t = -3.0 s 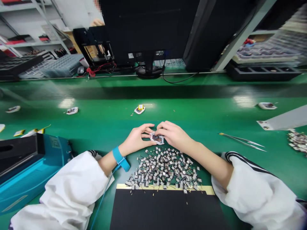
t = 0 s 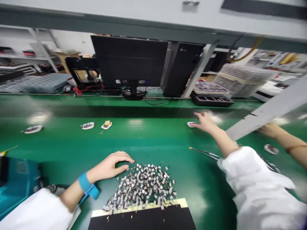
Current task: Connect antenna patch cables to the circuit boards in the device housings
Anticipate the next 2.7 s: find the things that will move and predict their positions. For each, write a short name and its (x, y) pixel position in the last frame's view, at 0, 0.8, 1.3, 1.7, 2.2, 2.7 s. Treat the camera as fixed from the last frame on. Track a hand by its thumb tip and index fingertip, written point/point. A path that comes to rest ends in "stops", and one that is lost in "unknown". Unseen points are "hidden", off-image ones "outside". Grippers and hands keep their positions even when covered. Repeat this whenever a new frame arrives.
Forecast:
white device housing with circuit board: (192, 125) (185, 123) stops
left hand: (129, 166)/(135, 164) (128, 168)/(133, 162) (127, 169)/(133, 162) (131, 172)/(138, 167) (153, 195)/(161, 192) (163, 184)/(163, 176)
right hand: (190, 125)/(193, 113) (164, 143)/(169, 127) (168, 140)/(172, 128) (241, 151)/(235, 147) (228, 149)/(226, 149) (197, 156)/(193, 155)

